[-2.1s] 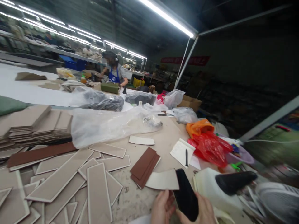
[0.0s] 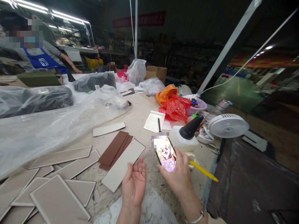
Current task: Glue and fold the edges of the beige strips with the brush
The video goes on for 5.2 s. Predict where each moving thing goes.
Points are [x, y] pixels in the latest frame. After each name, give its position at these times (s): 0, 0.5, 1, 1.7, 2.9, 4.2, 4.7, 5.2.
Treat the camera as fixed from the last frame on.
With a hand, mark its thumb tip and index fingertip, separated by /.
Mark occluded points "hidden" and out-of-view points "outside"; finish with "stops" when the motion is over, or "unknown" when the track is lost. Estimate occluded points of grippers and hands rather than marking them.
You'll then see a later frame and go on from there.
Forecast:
black smartphone: [165, 153] [165, 153] [165, 154] [149, 129] [151, 133] stops
yellow-handled glue brush: [202, 170] [202, 170] [202, 170] [202, 170] [205, 170] [223, 176] [246, 208] outside
cream-faced backing strip: [124, 164] [123, 165] [124, 165] [124, 165] [126, 165] outside outside outside
left hand: [133, 165]/[132, 158] [132, 165]/[132, 158] [132, 164]/[132, 159] [132, 163]/[132, 161] [135, 163]/[136, 163] outside outside outside
right hand: [161, 163]/[175, 148] [160, 164]/[174, 148] [160, 164]/[172, 148] [146, 137]/[155, 128] [202, 169]/[197, 164] [225, 174]/[217, 171] [244, 210]/[238, 198] outside

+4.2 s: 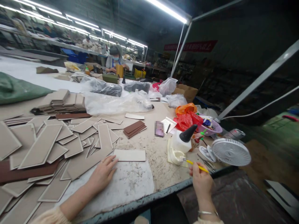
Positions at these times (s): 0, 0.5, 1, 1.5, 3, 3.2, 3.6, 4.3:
yellow-handled glue brush: [194, 164] [195, 176] [144, 182] [124, 180] [152, 174] [151, 176] [121, 182] [144, 180]
cream-faced backing strip: [130, 156] [122, 164] [117, 186] [117, 183] [121, 181] stops
left hand: [119, 169]/[118, 161] [109, 179]/[113, 179] [97, 200]/[102, 192] [99, 195]/[103, 192] stops
right hand: [196, 162]/[195, 165] [194, 177]/[195, 174] [150, 178]/[147, 178] [125, 179]/[125, 176] [151, 171]/[152, 173] [151, 171]/[152, 172] [123, 179]/[123, 178] [144, 175]/[145, 177]

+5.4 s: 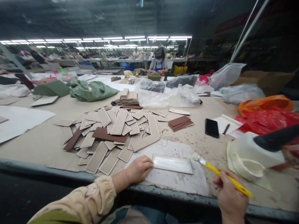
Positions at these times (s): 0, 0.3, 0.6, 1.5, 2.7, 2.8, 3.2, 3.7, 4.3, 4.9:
yellow-handled glue brush: [220, 174] [221, 173] [218, 170] [199, 164] stops
plain beige strip: [146, 142] [146, 142] [148, 140] [174, 159] stops
left hand: [152, 168]/[155, 170] [145, 151]/[147, 144] [143, 147]/[145, 141] [159, 162]/[164, 157] [151, 163]/[154, 165] stops
right hand: [221, 172]/[218, 170] [221, 172]/[219, 169] [216, 171]/[214, 167] [191, 167]/[191, 165] stops

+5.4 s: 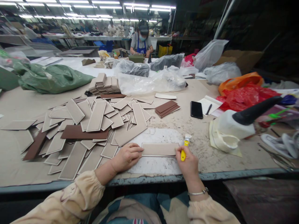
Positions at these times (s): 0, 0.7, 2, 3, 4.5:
yellow-handled glue brush: [185, 148] [189, 146] [177, 149] [188, 152] [192, 153]
cream-faced backing strip: [160, 150] [160, 150] [157, 149] [158, 167] [80, 113]
plain beige strip: [160, 149] [160, 149] [156, 148] [158, 166] [80, 113]
left hand: [140, 157]/[141, 158] [140, 156]/[141, 158] [146, 151]/[147, 144] [143, 167]/[138, 170] [162, 107]/[160, 107]
right hand: [178, 149]/[178, 152] [177, 149]/[180, 151] [165, 156]/[169, 153] [176, 157]/[179, 154] [179, 158]/[179, 153]

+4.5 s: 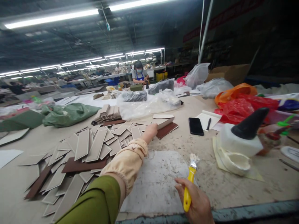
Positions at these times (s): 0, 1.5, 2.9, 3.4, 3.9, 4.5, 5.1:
yellow-handled glue brush: [190, 180] [154, 182] [195, 180] [157, 186] [180, 184] [200, 183] [194, 182]
brown and cream backing strip: [163, 123] [156, 183] stops
left hand: [158, 128]/[156, 128] [135, 192]/[139, 192] stops
right hand: [177, 188]/[177, 181] [154, 177]/[154, 181] [194, 175]/[194, 182] [157, 181]/[158, 185] [180, 179]/[182, 193] [200, 178]/[197, 182] [194, 177]/[195, 187]

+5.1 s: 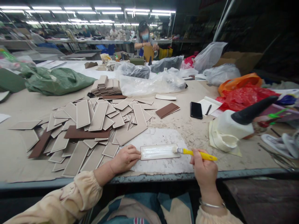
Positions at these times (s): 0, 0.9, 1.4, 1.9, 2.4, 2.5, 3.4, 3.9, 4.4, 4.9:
yellow-handled glue brush: [194, 153] [195, 154] [200, 155] [198, 154] [197, 152] [196, 152] [195, 150] [185, 149] [182, 148] [181, 148]
plain beige strip: [132, 133] [132, 133] [132, 133] [132, 133] [134, 132] [135, 132] [166, 151] [160, 151] stops
left hand: [139, 158]/[143, 159] [139, 158]/[143, 159] [139, 159]/[143, 159] [137, 154]/[140, 152] [128, 140]/[129, 133] [128, 140]/[128, 131] [141, 152]/[145, 147] [138, 157]/[143, 157] stops

